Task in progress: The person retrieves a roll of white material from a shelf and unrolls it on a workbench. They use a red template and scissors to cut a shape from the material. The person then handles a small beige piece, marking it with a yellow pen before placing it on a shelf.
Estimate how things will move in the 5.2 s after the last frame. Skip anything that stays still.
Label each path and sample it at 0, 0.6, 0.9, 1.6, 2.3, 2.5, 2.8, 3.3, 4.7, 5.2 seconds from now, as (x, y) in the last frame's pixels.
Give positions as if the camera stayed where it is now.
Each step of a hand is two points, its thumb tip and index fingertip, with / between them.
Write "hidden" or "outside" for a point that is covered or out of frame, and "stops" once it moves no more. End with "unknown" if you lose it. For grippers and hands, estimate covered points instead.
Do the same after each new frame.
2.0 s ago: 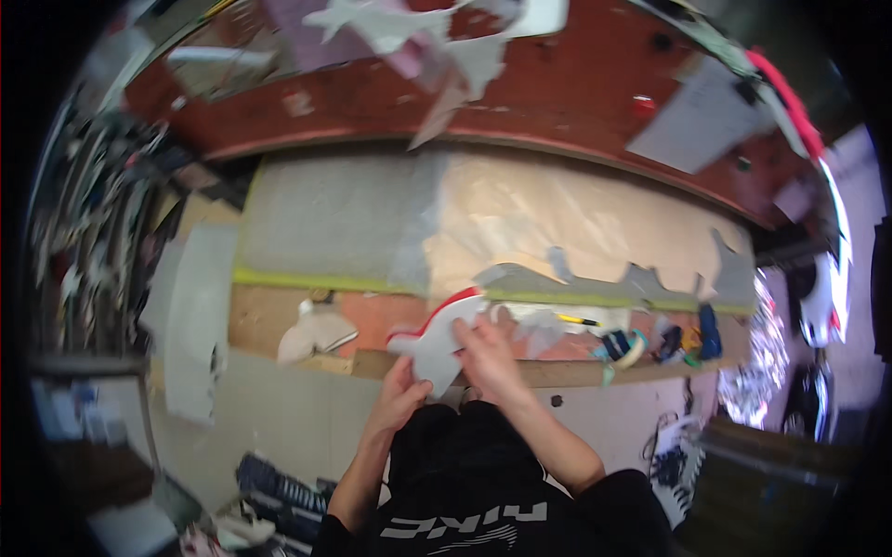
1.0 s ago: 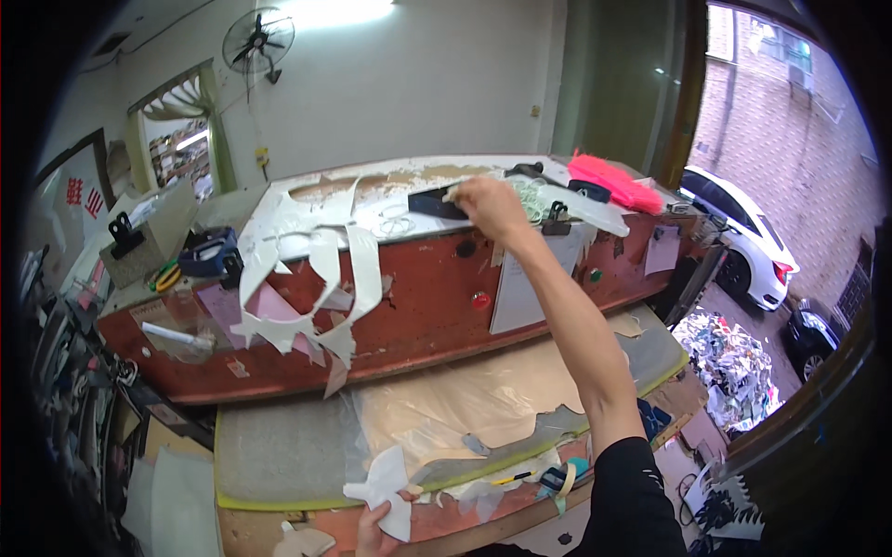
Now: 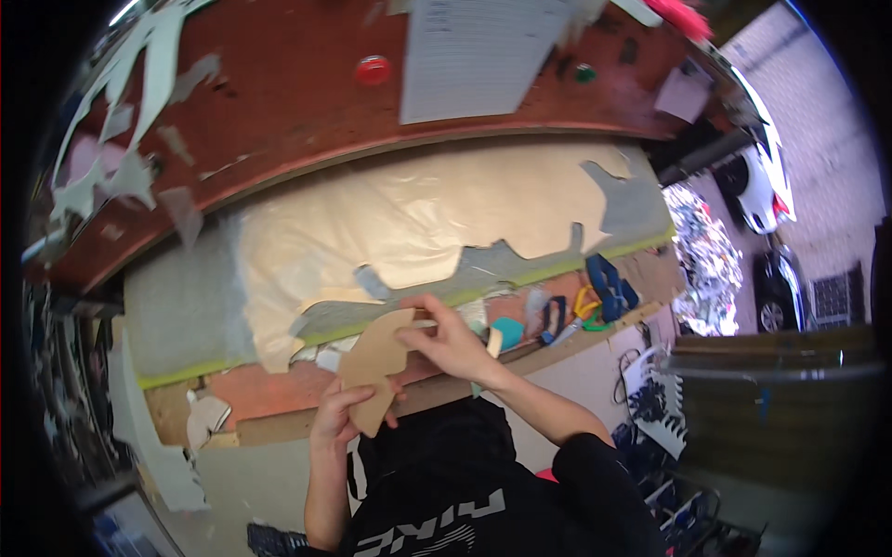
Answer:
stack of tan, white and red cut pieces: (376, 365) (358, 337) (335, 332) (307, 347) (422, 388) (444, 428) (309, 360) (371, 359) (342, 379) (443, 309)
yellow and black pen: (418, 336) (418, 336) (418, 336) (418, 336) (418, 336) (418, 336) (418, 336) hidden (415, 337) (488, 288)
pale rubber band: hidden hidden hidden hidden (389, 347) (376, 404) (373, 367) (397, 362) hidden (436, 322)
left hand: (370, 387)/(387, 361) (356, 360)/(367, 335) (334, 359)/(353, 348) (313, 373)/(318, 337) (401, 420)/(428, 401) (419, 447)/(444, 442) (274, 360)/(319, 338) (351, 373)/(383, 360) (329, 376)/(335, 364) (430, 301)/(438, 309)
right hand: (404, 328)/(401, 308) outside outside (426, 112)/(407, 101) (375, 352)/(350, 288) (359, 397)/(333, 372) (461, 340)/(433, 324) (410, 338)/(421, 273) (432, 336)/(428, 330) (474, 302)/(477, 293)

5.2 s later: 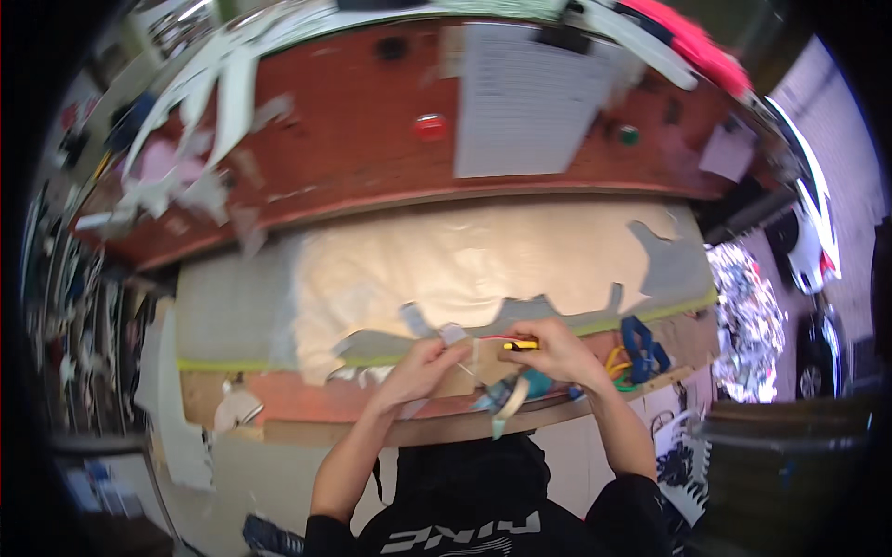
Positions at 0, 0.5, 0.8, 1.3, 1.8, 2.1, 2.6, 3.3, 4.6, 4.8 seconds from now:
stack of tan, white and red cut pieces: (478, 356) (503, 273) stops
yellow and black pen: (520, 344) (576, 254) (545, 270) (541, 278) (547, 277) stops
left hand: (467, 348)/(473, 356) (506, 261)/(484, 260) stops
right hand: (506, 355)/(511, 347) (573, 233)/(546, 253) (513, 267)/(514, 266) (513, 272)/(517, 275) (517, 273)/(520, 275) (520, 268)/(521, 271) (522, 270)/(524, 272) stops

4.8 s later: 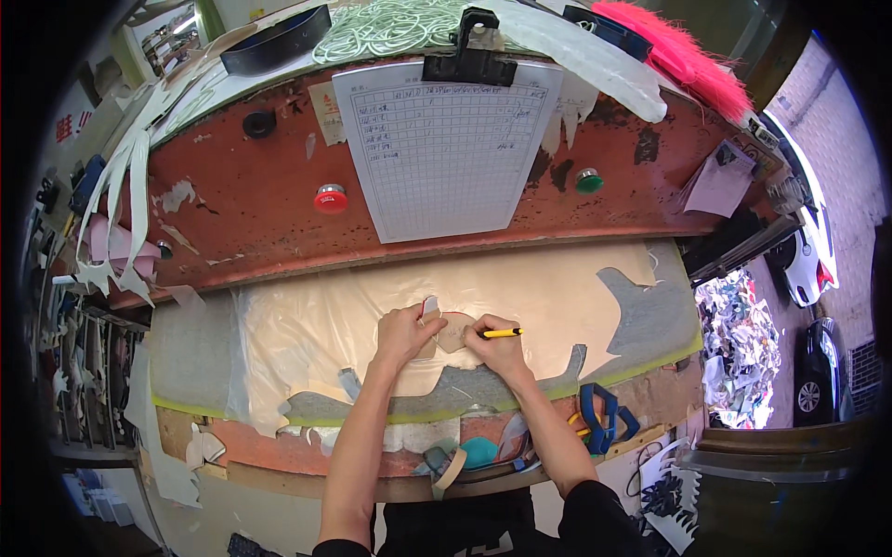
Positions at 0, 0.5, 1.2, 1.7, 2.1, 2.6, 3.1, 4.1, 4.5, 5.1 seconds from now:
stack of tan, white and red cut pieces: (446, 331) (453, 331) (230, 495) (204, 501) (182, 481) (216, 446) (321, 424) outside outside outside
tied bundle of pale beige pieces: (204, 447) (204, 447) (204, 447) (202, 451) (180, 469) (199, 512) (299, 470) outside outside hidden
yellow and black pen: (499, 333) (528, 316) (332, 388) (214, 441) (195, 476) (217, 553) (349, 473) outside outside hidden
pale rubber band: hidden hidden (236, 500) (209, 500) (190, 481) (226, 445) (314, 427) hidden hidden outside
left hand: (445, 322)/(428, 317) (443, 323)/(428, 316) (218, 495)/(230, 491) (207, 507)/(206, 500) (190, 487)/(187, 477) (212, 453)/(222, 432) (300, 445)/(316, 426) outside outside outside
right hand: (467, 330)/(473, 335) (498, 302)/(497, 314) (316, 376)/(323, 366) (226, 445)/(214, 433) (212, 472)/(200, 473) (230, 537)/(234, 543) (350, 461)/(346, 466) outside outside unknown

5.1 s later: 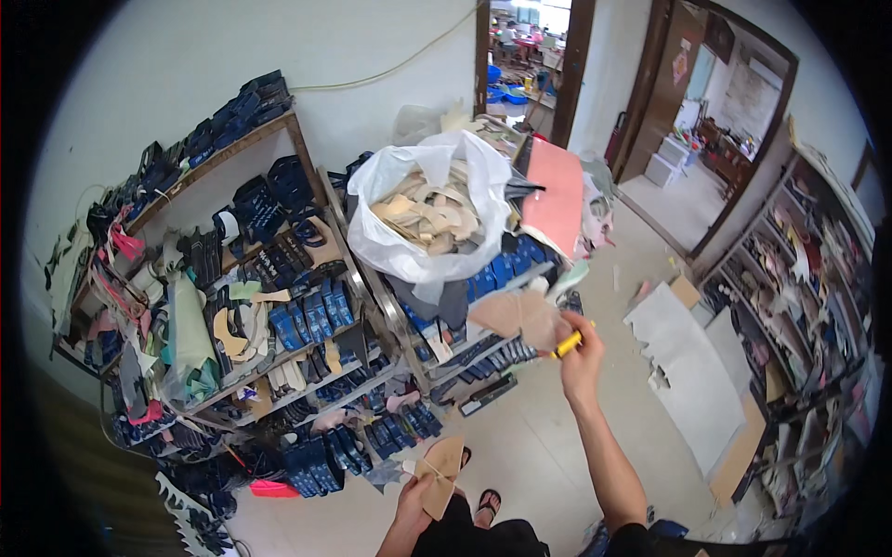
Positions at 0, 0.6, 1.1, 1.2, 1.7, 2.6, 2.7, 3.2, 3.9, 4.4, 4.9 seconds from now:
stack of tan, white and red cut pieces: (439, 473) (317, 364) (225, 338) (225, 338) hidden hidden hidden hidden hidden hidden hidden
yellow and black pen: (570, 343) (502, 293) (539, 426) (538, 428) outside outside stops
pale rubber band: (436, 472) (315, 367) hidden hidden hidden hidden hidden hidden hidden hidden hidden
left hand: (428, 474)/(436, 464) (319, 375)/(316, 367) (256, 377)/(260, 379) (298, 389)/(303, 393) (541, 467)/(544, 466) unknown
right hand: (562, 326)/(560, 316) (483, 274)/(488, 258) (520, 424)/(523, 415) (517, 427)/(522, 419) outside unknown

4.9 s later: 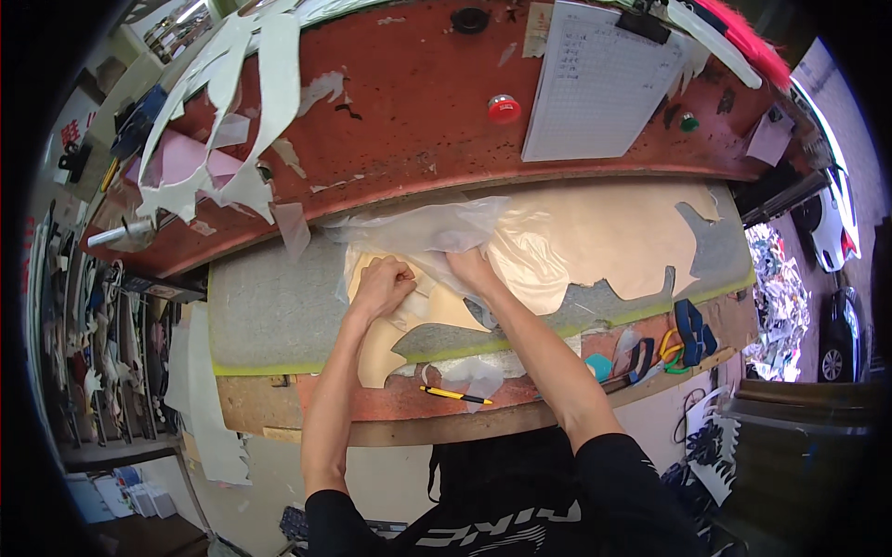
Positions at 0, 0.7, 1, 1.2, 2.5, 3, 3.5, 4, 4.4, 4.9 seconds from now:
large beige leather sheet: (530, 253) (539, 244) (539, 244) (539, 244) (602, 231) (604, 234) (604, 234) hidden hidden hidden
clear plastic film: (425, 230) (412, 239) (452, 264) (452, 264) (543, 244) (532, 256) hidden hidden hidden hidden
blue steel cutting die: (694, 331) (694, 331) (694, 331) (694, 331) (694, 331) (696, 333) (727, 425) outside outside outside
left hand: (411, 289)/(409, 280) (338, 351)/(343, 345) (387, 281)/(391, 262) (472, 300)/(478, 270) (520, 312)/(519, 296) (618, 388)/(620, 370) (607, 391)/(624, 365) (572, 507)/(570, 507) (542, 545)/(540, 538) outside
right hand: (441, 240)/(436, 240) (420, 257)/(424, 251) (412, 372)/(401, 355) (476, 342)/(474, 328) (684, 232)/(689, 226) (681, 354)/(693, 339) (719, 443)/(719, 431) outside outside outside

